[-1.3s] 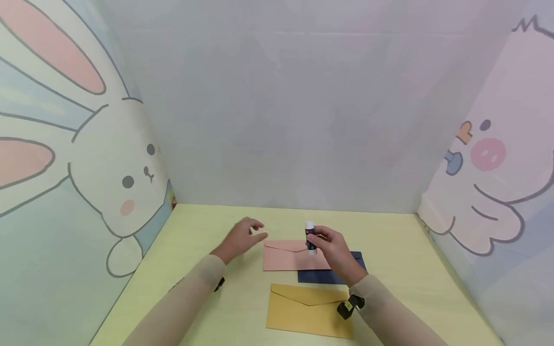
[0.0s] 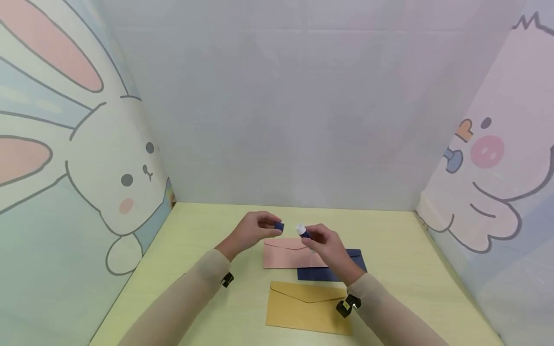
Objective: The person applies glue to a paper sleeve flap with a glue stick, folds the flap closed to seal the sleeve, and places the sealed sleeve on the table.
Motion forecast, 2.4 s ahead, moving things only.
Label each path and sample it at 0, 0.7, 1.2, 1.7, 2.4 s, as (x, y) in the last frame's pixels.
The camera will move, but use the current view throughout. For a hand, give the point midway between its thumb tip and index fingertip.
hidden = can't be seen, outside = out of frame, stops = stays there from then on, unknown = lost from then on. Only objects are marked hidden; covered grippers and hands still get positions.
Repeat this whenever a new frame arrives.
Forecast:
blue and white glue stick: (305, 233) (303, 242) (305, 249) (322, 226) (330, 229)
blue glue stick cap: (279, 227) (291, 237) (292, 246) (317, 222) (327, 225)
left hand: (281, 230) (294, 242) (295, 252) (282, 238) (277, 242)
right hand: (303, 237) (296, 248) (296, 253) (322, 231) (330, 238)

